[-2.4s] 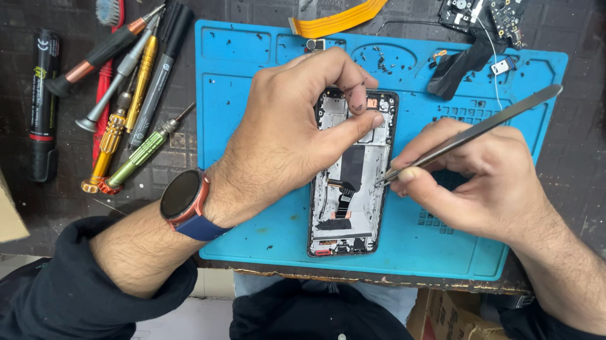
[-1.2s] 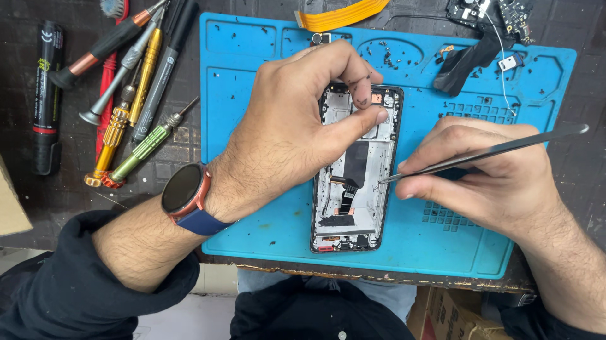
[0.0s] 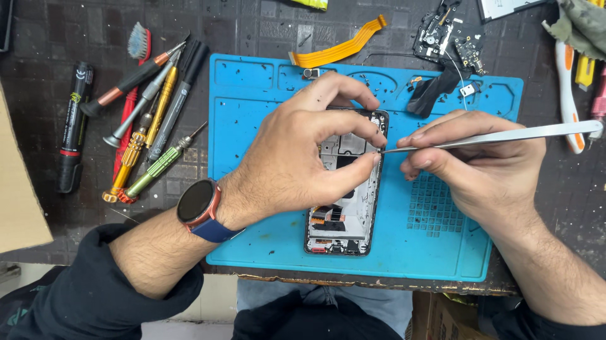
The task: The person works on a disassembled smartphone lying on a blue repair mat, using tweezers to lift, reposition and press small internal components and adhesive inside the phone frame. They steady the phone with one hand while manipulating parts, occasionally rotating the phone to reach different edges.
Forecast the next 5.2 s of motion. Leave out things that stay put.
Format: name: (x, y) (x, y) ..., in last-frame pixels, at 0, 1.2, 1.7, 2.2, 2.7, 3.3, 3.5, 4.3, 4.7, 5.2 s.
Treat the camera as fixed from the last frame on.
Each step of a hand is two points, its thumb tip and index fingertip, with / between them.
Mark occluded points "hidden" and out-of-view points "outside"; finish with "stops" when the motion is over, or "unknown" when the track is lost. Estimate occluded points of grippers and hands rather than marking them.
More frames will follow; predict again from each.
disassembled smartphone frame: (345, 182) (345, 182) (338, 160) (347, 153) (353, 138) (354, 137) (356, 135) (353, 122) (350, 114) (348, 104)
long metal tweezers: (490, 139) (515, 92) (520, 61) (486, 82) (448, 71) (424, 52) (422, 53) (443, 59) (453, 63) (449, 71)
left hand: (371, 164)/(377, 146) (332, 27)/outside (373, 49)/(362, 50) (379, 71)/(367, 42) (377, 56)/(365, 43) (378, 58)/(368, 43) (381, 56)/(368, 43) (380, 45)/(370, 31) (378, 39)/(365, 24) (376, 32)/(363, 16)
right hand: (419, 152)/(425, 146) (445, 116)/(445, 106) (450, 95)/(444, 85) (420, 116)/(427, 96) (399, 104)/(403, 95) (392, 100)/(400, 97) (391, 101)/(399, 98) (402, 100)/(403, 99) (396, 118)/(407, 97) (390, 128)/(399, 99)

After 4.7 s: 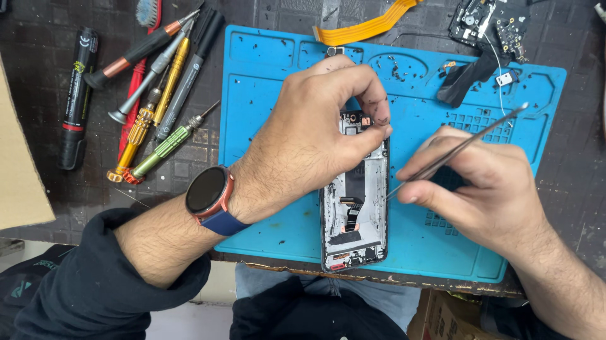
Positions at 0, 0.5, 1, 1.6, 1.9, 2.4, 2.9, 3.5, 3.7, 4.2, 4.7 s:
disassembled smartphone frame: (355, 191) (353, 185) (354, 183) (360, 188) (366, 187) (365, 185) (359, 172) (435, 165) (442, 184) (390, 125) (385, 164)
long metal tweezers: (456, 151) (452, 157) (490, 135) (532, 119) (532, 122) (595, 105) (423, 195) (535, 190) (500, 206) (547, 147) (599, 81)
left hand: (386, 129)/(373, 116) (384, 123)/(372, 110) (385, 123)/(373, 113) (398, 151)/(399, 123) (406, 139)/(401, 123) (405, 80)/(390, 69) (352, 23)/(334, 20) (429, 71)/(421, 30) (428, 177)/(433, 148) (370, 134)/(407, 88) (408, 148)/(393, 118)
right hand: (399, 195)/(410, 174) (392, 203)/(403, 175) (417, 176)/(438, 173) (468, 125)/(471, 113) (461, 131)/(462, 122) outside/(542, 128) (387, 231)/(402, 197) (460, 182)/(482, 152) (446, 180)/(473, 155) outside (549, 100)/(532, 88)

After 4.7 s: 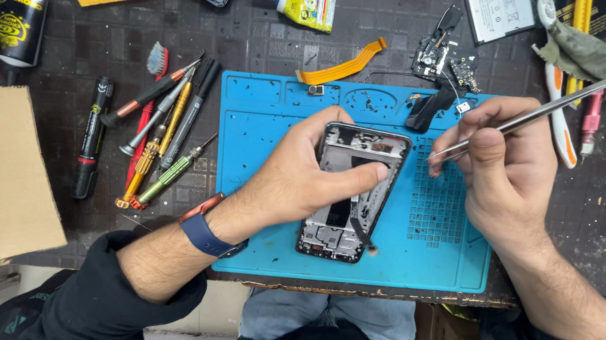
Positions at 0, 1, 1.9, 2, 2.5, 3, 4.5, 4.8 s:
disassembled smartphone frame: (352, 193) (354, 181) (357, 173) stops
long metal tweezers: (519, 121) (472, 149) (466, 135) (465, 135) (467, 139) (464, 142) stops
left hand: (376, 177)/(364, 152) (367, 150)/(353, 113) (370, 148)/(352, 110) (369, 151)/(352, 112) (370, 149)/(357, 110) stops
right hand: (482, 136)/(474, 125) (425, 147)/(438, 147) (414, 139)/(422, 144) (412, 141)/(420, 148) (417, 141)/(423, 145) (414, 145)/(423, 151) (410, 147)/(417, 153) (410, 149)/(417, 153)

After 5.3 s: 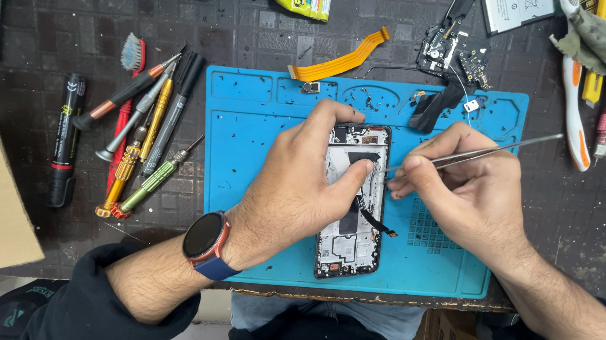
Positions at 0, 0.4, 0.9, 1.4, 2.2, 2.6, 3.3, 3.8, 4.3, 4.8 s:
disassembled smartphone frame: (352, 200) (352, 199) (349, 170) (350, 168) (346, 164) stops
long metal tweezers: (469, 156) (466, 157) (493, 193) (477, 197) (467, 192) (470, 184) (464, 190) (469, 188) (464, 191) (471, 186)
left hand: (366, 164)/(356, 121) (364, 164)/(354, 121) (360, 140)/(339, 89) (365, 174)/(336, 84) (365, 169)/(336, 83) (366, 168)/(336, 83) (368, 165)/(338, 78) (368, 165)/(340, 77) (367, 163)/(338, 80) (364, 168)/(335, 81)
right hand: (413, 161)/(420, 166) (410, 161)/(418, 163) (429, 184)/(461, 175) (409, 188)/(437, 178) (409, 186)/(441, 185) (414, 182)/(441, 179) (408, 187)/(439, 182) (411, 184)/(442, 179) (405, 185)/(439, 182) (403, 190)/(417, 172)

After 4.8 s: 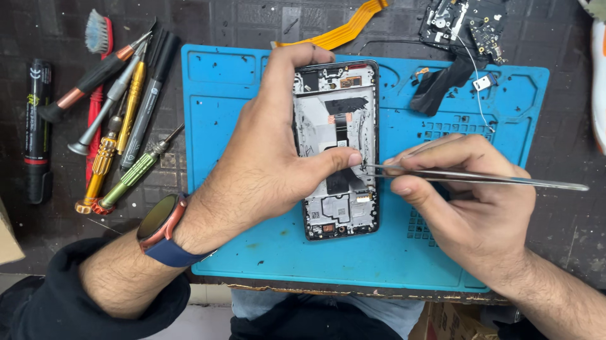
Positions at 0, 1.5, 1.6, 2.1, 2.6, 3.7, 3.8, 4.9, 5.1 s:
disassembled smartphone frame: (336, 150) (335, 151) (335, 152) (334, 150) (338, 151) (336, 154) (337, 154) (337, 160) (343, 167)
long metal tweezers: (476, 178) (481, 155) (479, 168) (473, 177) (466, 188) (478, 165) (478, 160) (486, 125) (489, 133)
left hand: (356, 159)/(321, 61) (354, 157)/(322, 60) (351, 159)/(321, 62) (349, 157)/(317, 56) (357, 157)/(324, 53) (354, 158)/(321, 57) (353, 159)/(321, 60) (353, 165)/(362, 128) (359, 176)/(365, 147)
right hand: (400, 182)/(416, 162) (418, 155)/(431, 152) (414, 173)/(431, 161) (405, 176)/(427, 166) (402, 171)/(436, 171) (397, 175)/(417, 161) (397, 171)/(414, 160) (439, 139)/(443, 144) (435, 142)/(443, 145)

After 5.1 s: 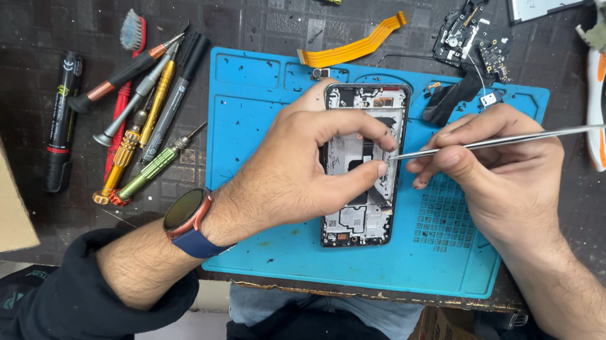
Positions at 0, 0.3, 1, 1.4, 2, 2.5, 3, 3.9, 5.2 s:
disassembled smartphone frame: (362, 166) (364, 169) (363, 171) (356, 171) (352, 169) (357, 172) (355, 177) (351, 180) (352, 183)
long metal tweezers: (496, 142) (494, 145) (507, 139) (498, 152) (520, 175) (455, 273) (431, 274) (428, 263) (439, 268)
left hand: (377, 175)/(384, 148) (379, 173)/(382, 158) (364, 145)/(349, 142) (311, 95)/(317, 120) (369, 156)/(335, 73) (366, 182)/(375, 80) (360, 194)/(370, 93) (363, 192)/(366, 92) (363, 190)/(366, 92)
right hand: (446, 148)/(452, 151) (439, 152)/(445, 147) (451, 148)/(456, 141) (435, 160)/(444, 152) (455, 169)/(488, 151) (420, 227)/(454, 248) (403, 239)/(436, 254) (404, 228)/(428, 251) (409, 235)/(438, 254)

